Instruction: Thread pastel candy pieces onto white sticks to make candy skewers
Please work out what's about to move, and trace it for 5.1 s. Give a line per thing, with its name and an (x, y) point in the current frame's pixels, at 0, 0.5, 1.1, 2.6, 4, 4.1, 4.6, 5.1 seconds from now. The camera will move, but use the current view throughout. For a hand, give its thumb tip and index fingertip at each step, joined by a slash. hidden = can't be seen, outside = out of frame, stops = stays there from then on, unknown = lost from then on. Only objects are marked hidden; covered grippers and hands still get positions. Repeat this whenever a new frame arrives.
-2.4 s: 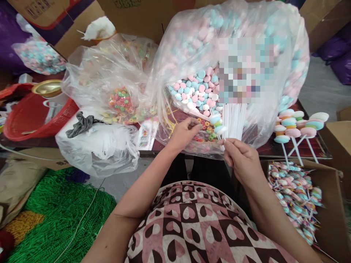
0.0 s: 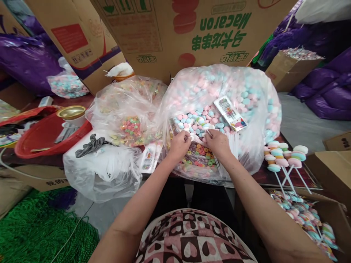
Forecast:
candy skewer with white, blue and green pieces: (204, 127) (214, 126) (205, 138) (203, 162) (205, 161) (206, 161) (241, 157) (267, 155)
white macaron candy: (189, 136) (193, 146) (196, 150) (197, 150) (201, 149) (202, 150) (236, 142) (266, 146)
left hand: (190, 138)/(190, 137) (194, 143)/(191, 144) (199, 148)/(196, 146) (195, 154)/(199, 147) (205, 141)/(208, 147) (206, 141)/(207, 149) (203, 141)/(210, 140) (199, 147)/(199, 144)
right hand: (208, 134)/(205, 137) (202, 139)/(206, 143) (206, 151)/(204, 154) (206, 173)/(201, 175) (210, 175)/(201, 173) (209, 175)/(201, 173) (245, 172)/(233, 171) (264, 169)/(256, 169)

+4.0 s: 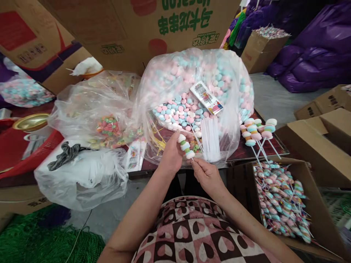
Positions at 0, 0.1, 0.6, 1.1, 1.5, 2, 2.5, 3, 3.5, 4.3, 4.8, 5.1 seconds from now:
candy skewer with white, blue and green pieces: (187, 150) (187, 150) (218, 139) (244, 133) (240, 142) stops
white skewer stick: hidden hidden hidden hidden hidden hidden hidden hidden hidden (194, 133) (188, 159) (188, 161)
white macaron candy: (182, 139) (183, 140) (212, 126) (242, 125) (243, 128) (243, 128) (243, 128) (243, 128) hidden hidden hidden hidden
left hand: (182, 130)/(187, 135) (183, 130)/(187, 137) (180, 130)/(188, 128) (180, 137)/(180, 134) (181, 139)/(182, 136) (181, 141)/(182, 138) (182, 142)/(184, 139) (183, 142)/(184, 140) (186, 145)/(188, 142) (185, 146)/(188, 142) (175, 140)/(180, 134) (175, 141)/(179, 134)
right hand: (192, 162)/(186, 162) (192, 162)/(185, 162) (221, 153)/(213, 154) (242, 147)/(236, 148) (267, 142)/(264, 138) (267, 137)/(268, 133) (267, 133)/(265, 129) (272, 136)/(271, 130) (209, 138)/(207, 137) (199, 136)/(200, 139) (183, 156)/(183, 156) (182, 158)/(183, 159)

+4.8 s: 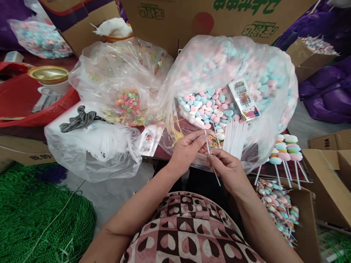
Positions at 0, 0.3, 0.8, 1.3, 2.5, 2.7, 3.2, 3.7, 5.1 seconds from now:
white skewer stick: (212, 159) (210, 160) (239, 166) (231, 159) (232, 126) (221, 130) (218, 130) (223, 142) (217, 165)
white and pink macaron candy: hidden hidden hidden hidden (206, 128) (209, 130) (207, 131) (198, 132) (203, 138)
left hand: (207, 135)/(211, 131) (206, 137)/(210, 130) (191, 126)/(194, 121) (199, 121)/(201, 124) (208, 126)/(207, 127) (209, 130)/(207, 130) (208, 131)/(208, 130) (202, 131)/(199, 131) (200, 140)/(204, 135)
right hand: (208, 155)/(205, 154) (207, 157)/(204, 157) (231, 147)/(225, 143) (226, 141)/(220, 138) (216, 124)/(217, 129) (212, 127)/(210, 136) (209, 129)/(205, 130) (216, 141)/(209, 135) (207, 153)/(207, 164)

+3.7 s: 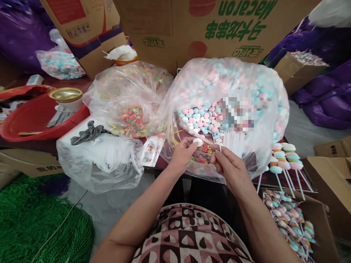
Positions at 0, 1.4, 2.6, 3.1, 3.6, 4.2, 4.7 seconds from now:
white skewer stick: (221, 151) (216, 175) (226, 156) (216, 161) (216, 163) (228, 160) (221, 168)
white and pink macaron candy: (197, 142) (202, 148) (225, 149) (214, 158) (214, 160) (227, 156) (219, 166)
red gummy ring: hidden hidden hidden (204, 145) (207, 151) (226, 152) (216, 162)
left hand: (200, 141)/(198, 141) (200, 150)/(203, 145) (201, 148)/(203, 148) (202, 146)/(204, 142) (201, 148)/(210, 146) (202, 160)/(203, 159) (199, 147)/(202, 148)
right hand: (214, 151)/(207, 145) (207, 163)/(207, 174) (225, 153)/(221, 157) (218, 163)/(212, 169) (217, 165)/(212, 172) (228, 161)/(222, 164) (222, 172)/(216, 176)

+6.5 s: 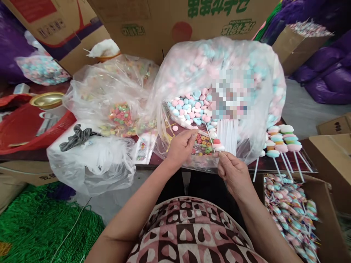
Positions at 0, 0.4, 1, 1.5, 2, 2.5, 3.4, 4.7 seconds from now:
white skewer stick: (219, 150) (225, 146) (224, 151) (220, 141) (213, 141) (210, 144) (203, 160) (200, 157)
white and pink macaron candy: (219, 148) (224, 144) (223, 148) (220, 138) (212, 137) (209, 140) (203, 159) (200, 155)
blue macaron candy: hidden hidden hidden (200, 137) (194, 145) (201, 148) (188, 140) (195, 145)
red gummy ring: (217, 142) (223, 138) (221, 142) (219, 132) (209, 131) (207, 134) (198, 153) (197, 151)
left hand: (195, 135)/(201, 131) (198, 123)/(200, 123) (196, 125)/(201, 122) (201, 135)/(201, 135) (195, 141)/(194, 137) (202, 146)/(204, 142) (189, 141)/(190, 137) (195, 148)/(200, 142)
right hand: (219, 153)/(213, 157) (223, 150)/(217, 154) (222, 153)/(216, 157) (214, 146)/(210, 145) (204, 146)/(207, 147) (203, 148)/(205, 152) (204, 167)/(198, 170) (199, 161)/(195, 167)

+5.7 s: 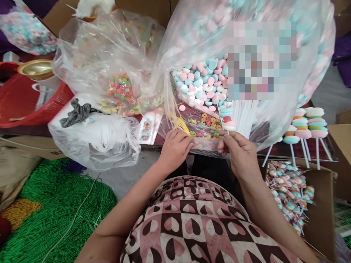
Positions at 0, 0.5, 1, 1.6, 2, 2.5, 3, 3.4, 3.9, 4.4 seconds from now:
white skewer stick: (228, 128) (227, 130) (226, 129) (230, 130) (231, 130) (226, 130) (228, 129) (212, 142) (212, 140) (236, 127)
white and pink macaron candy: (228, 126) (227, 128) (226, 127) (230, 127) (231, 127) (227, 127) (228, 127) (212, 141) (212, 139) (236, 125)
blue macaron candy: (226, 112) (225, 115) (224, 115) (228, 114) (229, 114) (224, 115) (226, 115) (204, 130) (204, 128) (233, 112)
red gummy ring: (227, 119) (226, 121) (225, 121) (229, 120) (231, 121) (225, 121) (227, 121) (208, 135) (208, 134) (235, 118)
green gummy ring: hidden hidden hidden hidden hidden hidden (194, 124) (197, 121) (200, 121) (232, 106)
left hand: (192, 143)/(194, 139) (183, 142)/(185, 139) (183, 153)/(186, 151) (196, 137)/(203, 139) (188, 161)/(188, 155) (197, 134)/(198, 130) (196, 124)/(199, 125) (198, 119)/(200, 120) (201, 114)/(205, 123) (190, 121)/(194, 119)
right hand: (224, 134)/(219, 133) (224, 135)/(217, 134) (222, 135)/(216, 134) (226, 136)/(220, 133) (227, 135)/(221, 132) (223, 135)/(218, 135) (226, 136)/(219, 136) (214, 149)/(205, 149) (213, 149)/(206, 147) (232, 132)/(225, 134)

